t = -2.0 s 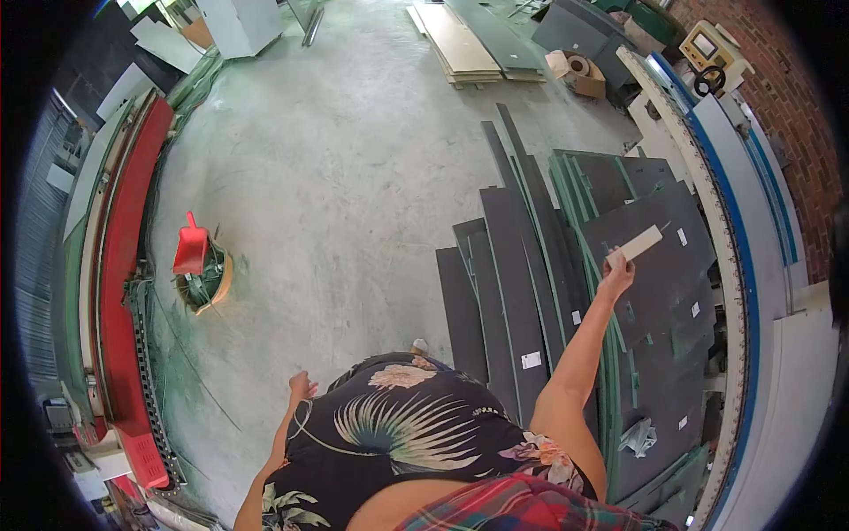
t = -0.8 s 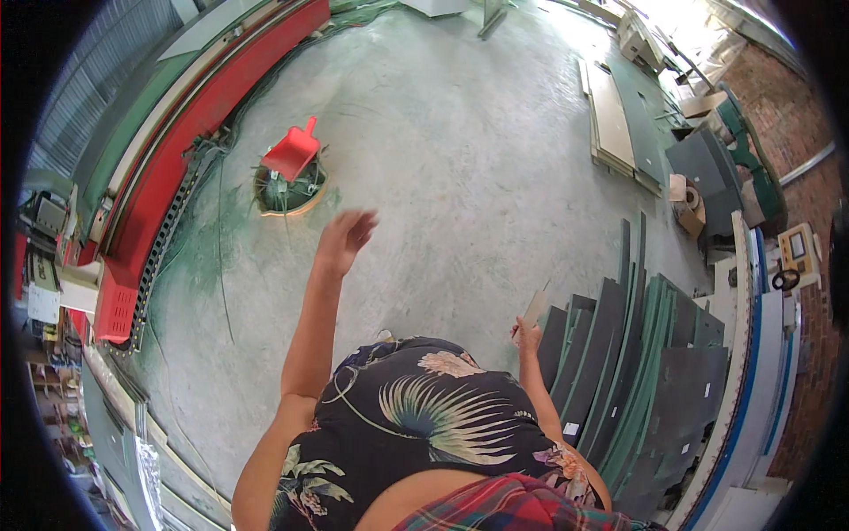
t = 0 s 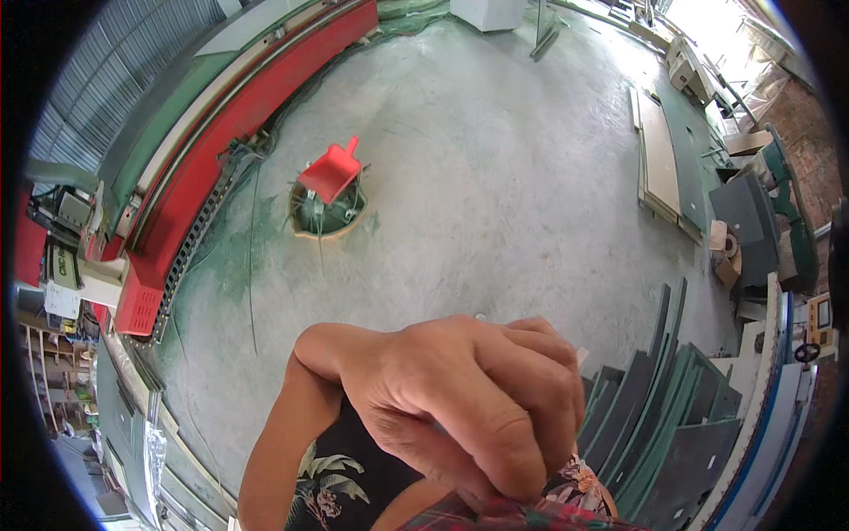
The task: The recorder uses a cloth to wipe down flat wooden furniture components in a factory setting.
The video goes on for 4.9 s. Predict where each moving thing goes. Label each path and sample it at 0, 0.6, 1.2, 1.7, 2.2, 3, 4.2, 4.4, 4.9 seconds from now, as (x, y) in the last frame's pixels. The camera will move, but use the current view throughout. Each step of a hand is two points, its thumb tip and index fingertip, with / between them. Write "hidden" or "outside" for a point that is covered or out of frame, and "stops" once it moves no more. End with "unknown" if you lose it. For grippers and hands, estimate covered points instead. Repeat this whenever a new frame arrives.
wooden-handled scraper: (581, 357) (605, 295) (601, 283) (598, 273) (631, 258) (661, 250) (687, 261) (675, 259) (670, 243)
left hand: (492, 513)/(512, 504) (687, 137)/(682, 154) (632, 5)/(647, 15) (670, 40)/(675, 50) (723, 88)/(730, 96) (698, 83)/(701, 84) (724, 167)/(726, 167) (718, 178)/(720, 179) (682, 140)/(683, 141)
right hand: (557, 367)/(558, 371) (588, 303)/(590, 307) (597, 272)/(596, 277) (587, 273)/(587, 282) (624, 256)/(621, 263) (656, 241)/(651, 248) (683, 253)/(678, 258) (671, 249)/(665, 254) (666, 233)/(660, 237)

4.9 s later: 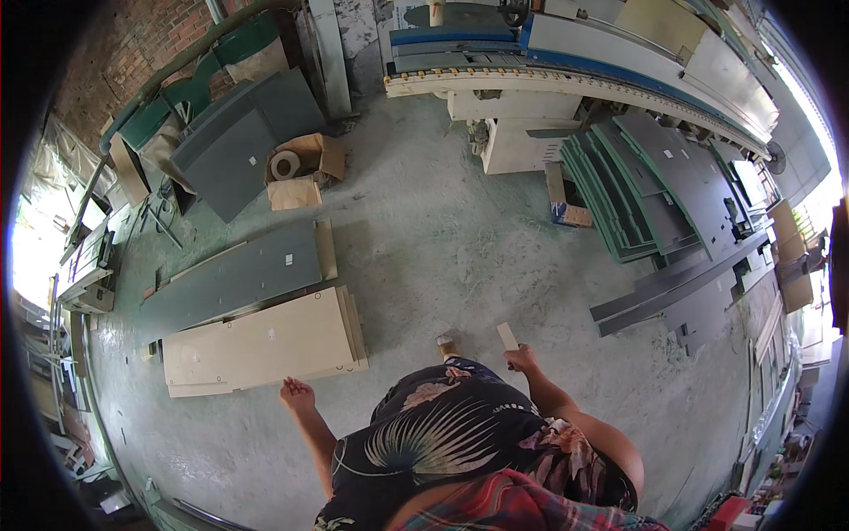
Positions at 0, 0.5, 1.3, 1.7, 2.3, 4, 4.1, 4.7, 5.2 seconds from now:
wooden-handled scraper: (507, 337) (511, 340) (508, 316) (507, 313) (501, 308) (469, 281) (469, 282) (467, 302) (419, 319)
left hand: (281, 379)/(284, 377) (320, 414)/(321, 408) (339, 395)/(341, 392) (343, 400)/(345, 396) (344, 405)/(346, 402) (389, 448)/(389, 444) (391, 449)/(391, 445) (417, 470)/(417, 467) (462, 492)/(461, 489)
right hand: (507, 353)/(510, 355) (507, 356)/(512, 356) (507, 331)/(511, 334) (506, 326)/(510, 329) (501, 324)/(506, 326) (474, 292)/(481, 283) (473, 292)/(479, 284) (470, 304)/(481, 310) (427, 323)/(439, 324)

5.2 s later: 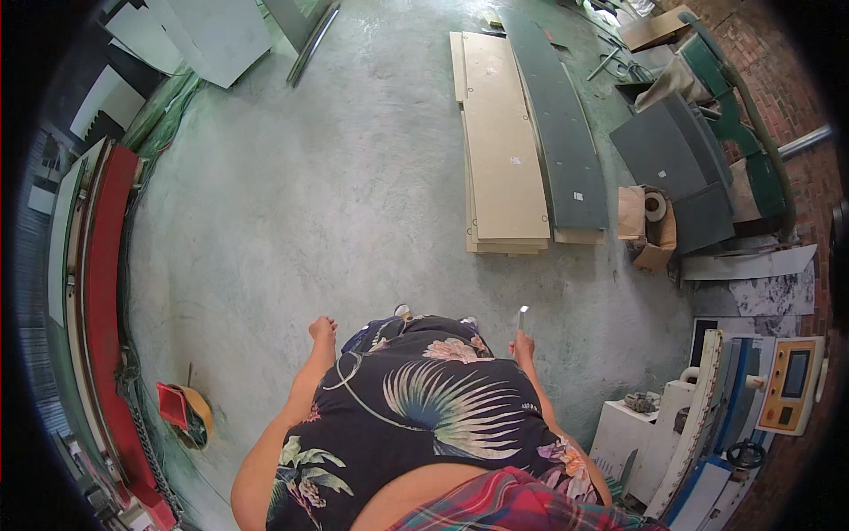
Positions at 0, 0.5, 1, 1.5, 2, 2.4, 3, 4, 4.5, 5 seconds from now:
wooden-handled scraper: (521, 323) (513, 310) (566, 406) (533, 530) outside outside stops
left hand: (324, 316)/(326, 315) (320, 304)/(323, 305) (365, 241)/(368, 243) (424, 279)/(426, 280) (423, 294)/(422, 292) (445, 303)/(444, 298) (436, 303)/(435, 300) (338, 393)/(340, 391) (272, 430)/(275, 425) (260, 452)/(262, 456)
right hand: (516, 330)/(510, 340) (510, 322)/(504, 329) (553, 404)/(558, 410) (532, 523)/(530, 525) outside outside outside outside outside outside

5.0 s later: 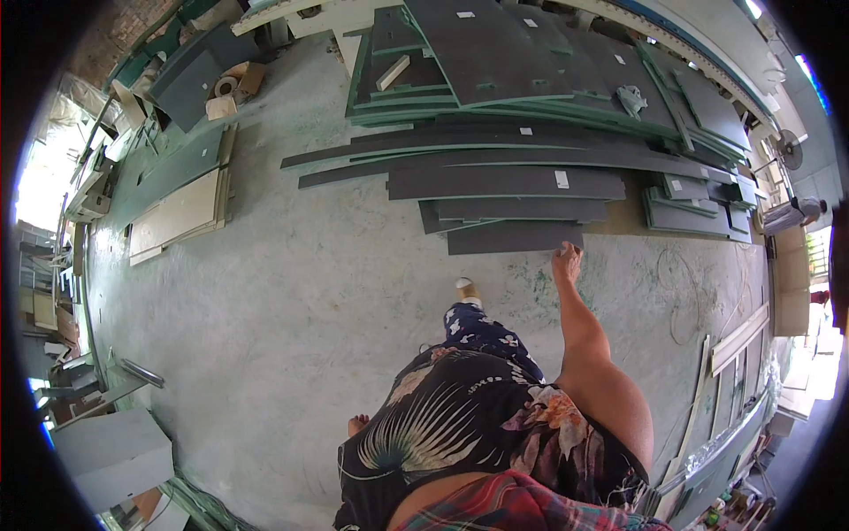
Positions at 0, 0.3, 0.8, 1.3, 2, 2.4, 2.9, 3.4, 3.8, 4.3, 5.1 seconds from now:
grey-green wiping cloth: (631, 100) (631, 100) (631, 100) (628, 104) (625, 71) (598, 90) (588, 99) (585, 98) (588, 102) (576, 129) (588, 108)
left hand: (353, 409)/(358, 407) (362, 391)/(366, 389) (429, 376)/(431, 375) (444, 390)/(444, 388) (463, 392)/(464, 389) (478, 415)/(477, 411) (475, 399)/(474, 397) (480, 393)/(478, 393) (474, 388)/(471, 389) (484, 389)/(480, 390) (488, 391)/(486, 393)
right hand: (557, 250)/(564, 242) (581, 197)/(586, 191) (623, 125)/(627, 122) (615, 111)/(621, 111) (640, 47)/(637, 41) (612, 68)/(615, 64) (598, 107)/(596, 96) (583, 106)/(583, 99) (596, 111)/(594, 102) (588, 122)/(582, 115) (591, 117)/(594, 106)

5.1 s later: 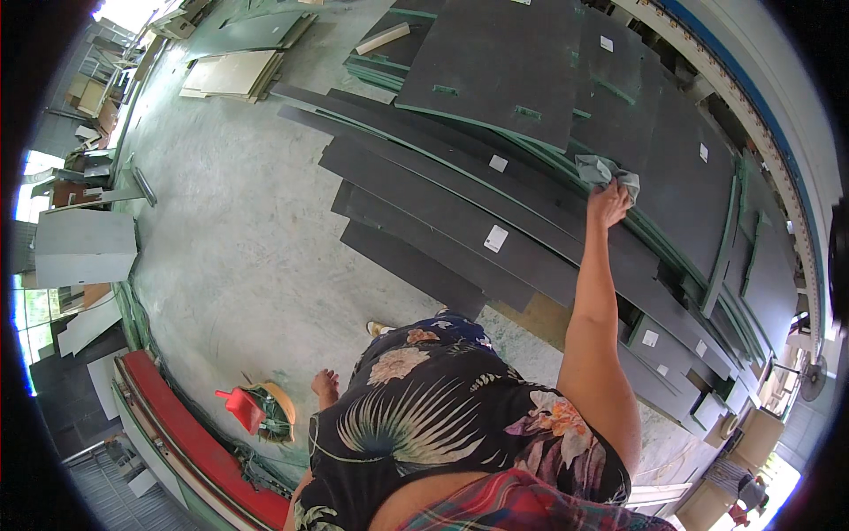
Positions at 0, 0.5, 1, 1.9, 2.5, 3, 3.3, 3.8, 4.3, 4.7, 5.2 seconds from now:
grey-green wiping cloth: (605, 175) (520, 173) (614, 137) (511, 111) (439, 121) (544, 101) (557, 88) (371, 76) (416, 75) (566, 57) (346, 79)
left hand: (322, 367)/(323, 367) (322, 361)/(324, 360) (326, 360)/(327, 360) (326, 364)/(328, 362) (296, 340)/(300, 339) (296, 314)/(298, 315) (291, 303)/(292, 304) (295, 301)/(296, 303) (301, 289)/(302, 291) (297, 286)/(300, 288) (302, 305)/(306, 308)
right hand: (601, 188)/(614, 178) (539, 180)/(531, 165) (627, 154)/(639, 140) (525, 123)/(527, 108) (466, 123)/(469, 105) (548, 107)/(566, 104) (536, 97)/(568, 91) (397, 75)/(390, 65) (421, 96)/(424, 82) (565, 68)/(579, 59) (361, 81)/(363, 68)

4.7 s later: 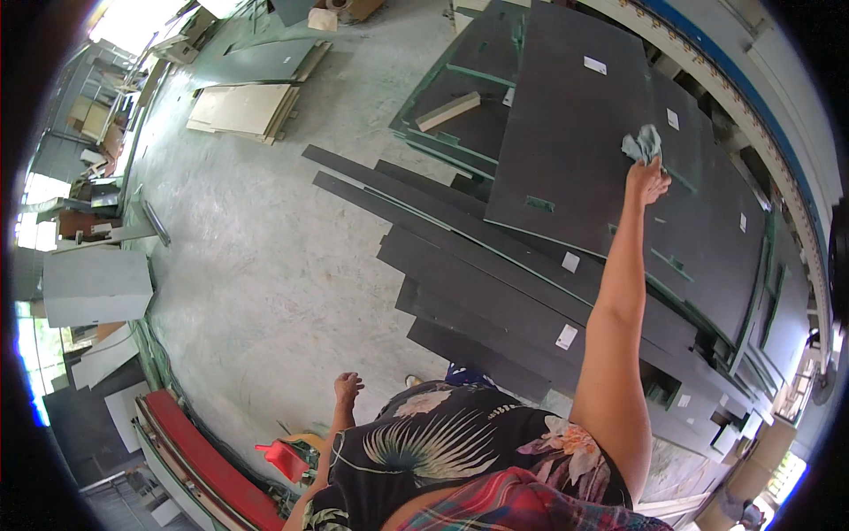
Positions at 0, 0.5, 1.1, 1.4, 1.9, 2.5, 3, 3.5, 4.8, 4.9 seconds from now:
grey-green wiping cloth: (643, 146) (402, 160) (383, 243) (348, 260) (369, 266) (273, 228) (256, 209) (274, 211) (213, 139) (214, 141)
left hand: (355, 373)/(356, 373) (360, 389)/(363, 390) (350, 409)/(354, 408) (327, 428)/(330, 426) (337, 426)/(343, 429) (274, 385)/(277, 383) (225, 348)/(228, 347) (198, 277)/(201, 278) (186, 188)/(192, 185) (186, 187)/(192, 185)
right hand: (642, 159)/(655, 149) (423, 165)/(422, 147) (396, 254)/(400, 237) (362, 271)/(367, 255) (373, 270)/(378, 257) (278, 229)/(285, 218) (256, 214)/(263, 205) (272, 215)/(281, 210) (210, 140)/(216, 140) (211, 140)/(217, 140)

